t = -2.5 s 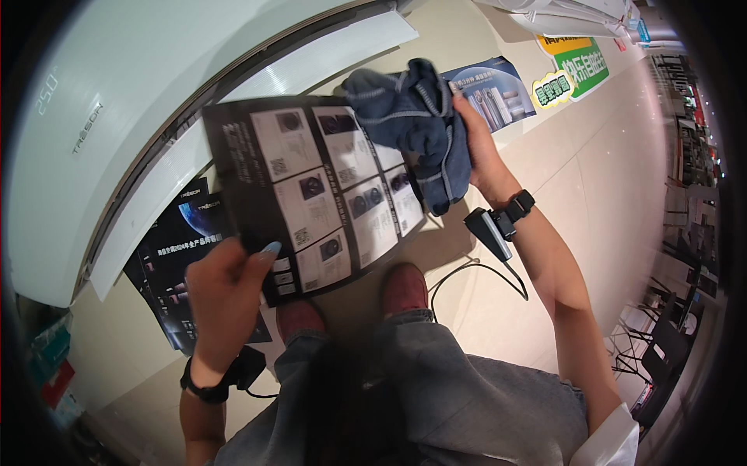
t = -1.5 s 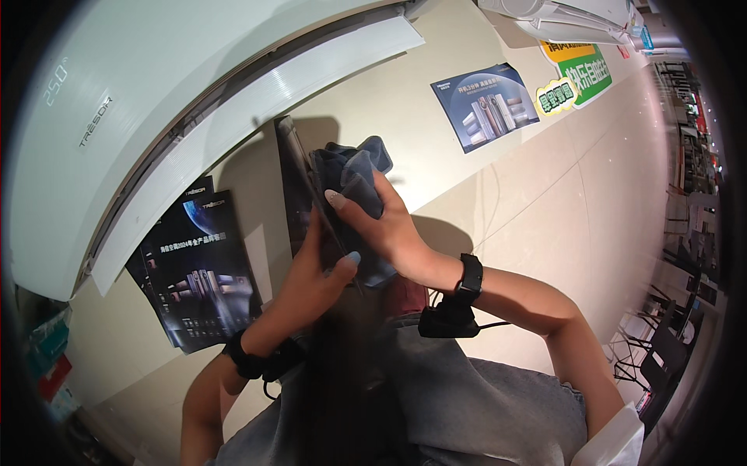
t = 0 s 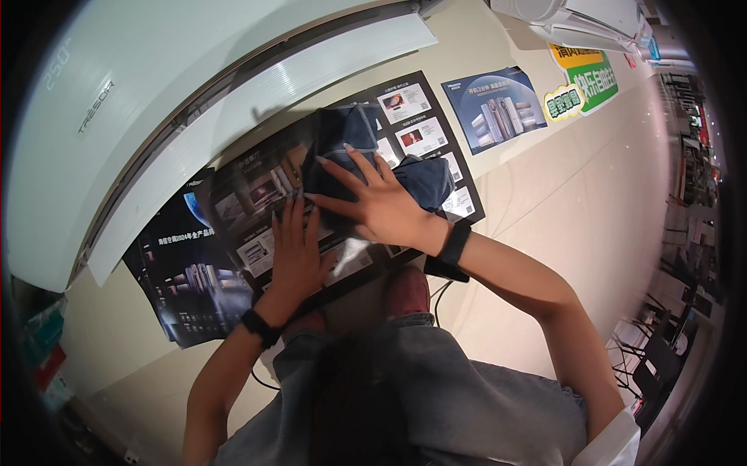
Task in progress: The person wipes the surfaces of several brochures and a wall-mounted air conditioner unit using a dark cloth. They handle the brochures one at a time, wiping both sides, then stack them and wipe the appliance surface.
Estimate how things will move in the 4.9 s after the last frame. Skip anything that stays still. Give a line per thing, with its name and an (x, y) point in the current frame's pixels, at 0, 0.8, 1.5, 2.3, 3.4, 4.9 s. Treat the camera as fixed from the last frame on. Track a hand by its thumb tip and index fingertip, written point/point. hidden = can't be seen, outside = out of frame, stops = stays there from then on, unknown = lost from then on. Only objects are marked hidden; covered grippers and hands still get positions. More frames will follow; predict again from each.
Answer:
dark blue cloth: (368, 169) (364, 220) (356, 201) (282, 226) (313, 176) (235, 210)
left hand: (333, 252)/(314, 210) (335, 260)/(306, 209) (333, 258)/(308, 215) (316, 251)/(291, 209) (325, 206)/(310, 151) (253, 246)/(215, 212)
right hand: (354, 219)/(319, 198) (354, 269)/(325, 267) (354, 250)/(318, 234) (305, 283)/(294, 222) (356, 186)/(350, 145) (384, 160)/(387, 128)

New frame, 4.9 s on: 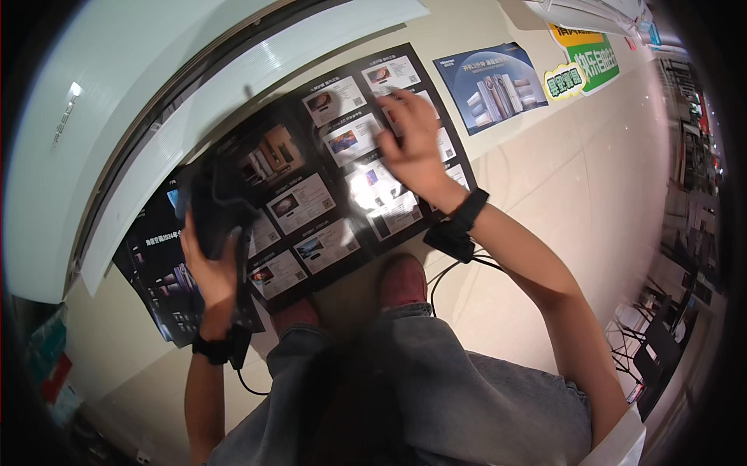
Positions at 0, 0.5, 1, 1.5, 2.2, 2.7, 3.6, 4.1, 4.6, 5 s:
dark blue cloth: (219, 200) (229, 198) (230, 191) (175, 239) (436, 111) (400, 106) stops
large purple and black folded brochure: (333, 186) (334, 181) (331, 178) (269, 203) (278, 204) (299, 199) (314, 207) (331, 222) (288, 212) (304, 215)
left hand: (241, 237)/(198, 204) (248, 228)/(207, 198) (250, 227)/(208, 195) (159, 254)/(150, 247) (245, 246)/(210, 214) (225, 224)/(224, 208) (231, 233)/(241, 223) (240, 236)/(245, 223) (291, 280)/(282, 230) (281, 233)/(277, 221)
right hand: (374, 139)/(376, 104) (433, 137)/(445, 126) (455, 138)/(460, 134) (339, 282)/(308, 234) (400, 141)/(415, 79) (346, 223)/(345, 172) (329, 279)/(314, 211) (392, 234)/(402, 227) (353, 358)/(344, 323) (358, 299)/(321, 266)

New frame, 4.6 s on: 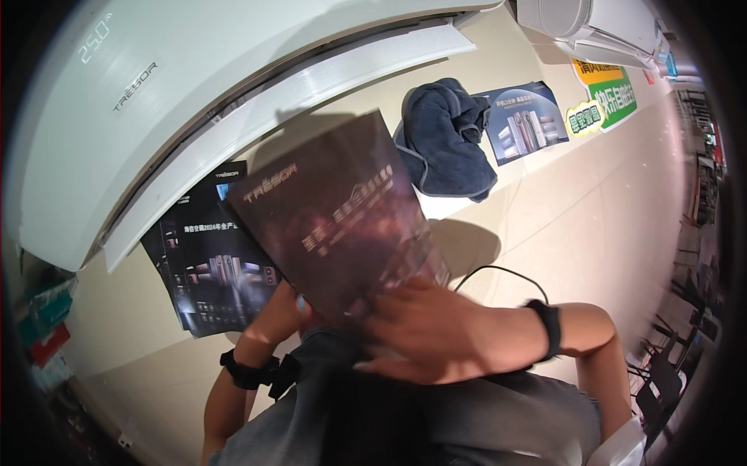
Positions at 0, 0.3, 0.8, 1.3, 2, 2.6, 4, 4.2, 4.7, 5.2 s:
dark blue cloth: (445, 140) (445, 140) (445, 140) (451, 117) (416, 172) stops
large purple and black folded brochure: (338, 219) (343, 228) (335, 204) (366, 187) (411, 163) stops
small blue booklet: (521, 121) (521, 121) (521, 121) (521, 121) (514, 122) (508, 130) (356, 200) (359, 195) (331, 233) (325, 238)
left hand: (327, 285)/(320, 239) (316, 244)/(311, 233) (291, 239)/(265, 214) (314, 223)/(304, 203) (350, 217)/(352, 224) (346, 226)/(351, 230) (225, 217)/(291, 183) (265, 222)/(312, 191) (269, 234)/(296, 219) (268, 231)/(296, 208)
right hand: (384, 356)/(378, 324) (383, 311)/(352, 276) (394, 200)/(387, 148) (441, 138)/(442, 98) (515, 119)/(530, 105) (540, 130)/(557, 134) (451, 131)/(449, 129) (439, 164)/(427, 139) (350, 308)/(318, 233) (364, 256)/(363, 181)

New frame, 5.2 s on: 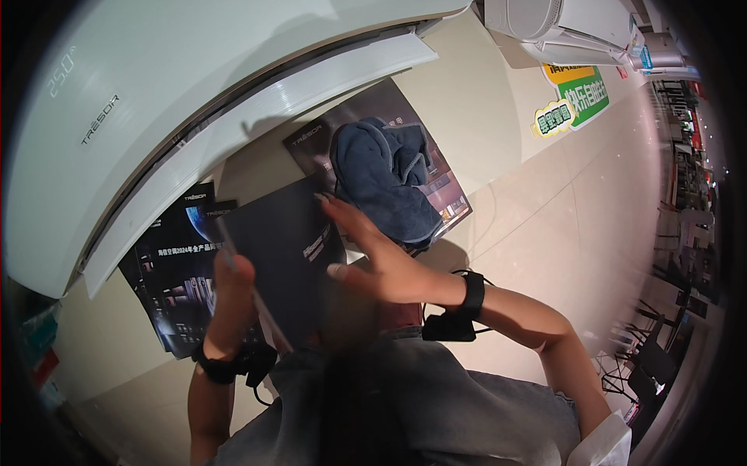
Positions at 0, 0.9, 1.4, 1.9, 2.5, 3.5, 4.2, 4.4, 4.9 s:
dark blue cloth: (383, 177) (383, 177) (308, 218) (381, 177) (305, 214) (359, 251) (359, 266) (366, 260) (388, 191)
small blue booklet: (292, 259) (357, 215) (264, 250) (320, 225) (348, 195) (322, 202) (322, 202) (322, 202) (326, 222)
left hand: (236, 256)/(263, 229) (248, 230)/(300, 207) (220, 245)/(236, 240) (262, 227)/(283, 247) (270, 231)/(289, 239) (333, 284)/(319, 241) (343, 311)/(338, 245) (348, 297)/(327, 249) (330, 261)/(285, 212)
right hand: (332, 275)/(327, 200) (390, 210)/(386, 158) (330, 258)/(312, 216) (396, 189)/(407, 138) (325, 277)/(286, 261) (385, 186)/(363, 200) (360, 315)/(353, 297) (381, 272)/(378, 232) (385, 208)/(395, 151)

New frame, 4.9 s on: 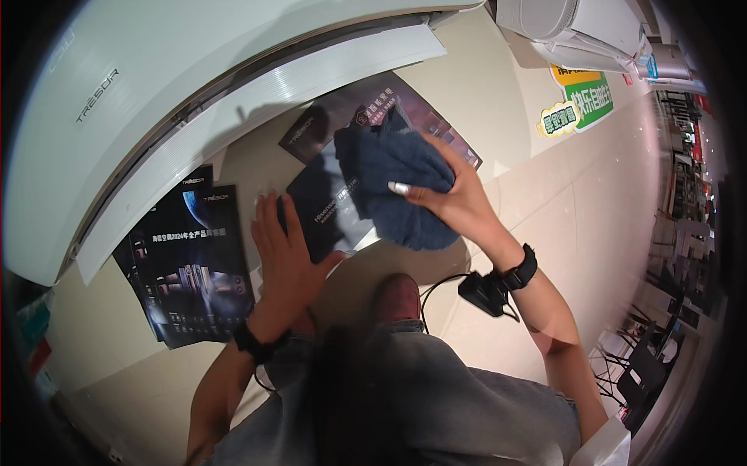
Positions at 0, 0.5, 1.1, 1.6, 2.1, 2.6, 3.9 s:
dark blue cloth: (397, 181) (350, 192) (330, 198) (371, 223) (406, 164) (412, 155) (427, 185)
small blue booklet: (333, 210) (332, 208) (338, 199) (338, 200) (340, 200) (341, 224) (346, 249)
left hand: (331, 251)/(287, 199) (326, 254)/(273, 196) (330, 258)/(273, 196) (330, 255)/(275, 194) (328, 260)/(334, 201) (322, 236)/(340, 192) (304, 283)/(326, 247)
right hand: (393, 198)/(404, 140) (363, 184)/(341, 137) (353, 199)/(327, 155) (387, 229)/(371, 184) (416, 151)/(415, 137) (424, 138)/(418, 137) (437, 194)/(434, 154)

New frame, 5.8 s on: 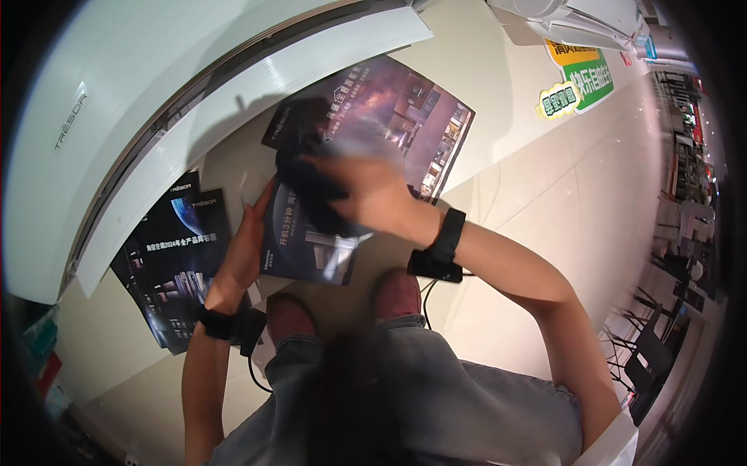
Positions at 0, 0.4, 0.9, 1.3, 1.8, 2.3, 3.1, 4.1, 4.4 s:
dark blue cloth: (321, 186) (325, 174) (296, 243) (300, 229) (350, 157) (295, 255) (313, 227) (412, 185) (537, 97)
small blue booklet: (315, 227) (317, 218) (319, 205) (318, 205) (320, 204) (333, 199) (327, 205) (313, 192) (367, 161)
left hand: (246, 198)/(277, 182) (250, 195)/(278, 179) (240, 198)/(280, 184) (238, 195)/(281, 178) (260, 192)/(281, 177) (250, 193)/(291, 187) (259, 201)/(288, 196) (276, 226)/(279, 204) (332, 223)/(307, 186)
right hand: (335, 201)/(309, 155) (334, 183)/(326, 139) (326, 247)/(293, 204) (316, 243)/(298, 194) (355, 175)/(358, 130) (332, 272)/(292, 231) (322, 242)/(309, 192) (430, 181)/(433, 163) (556, 99)/(556, 88)

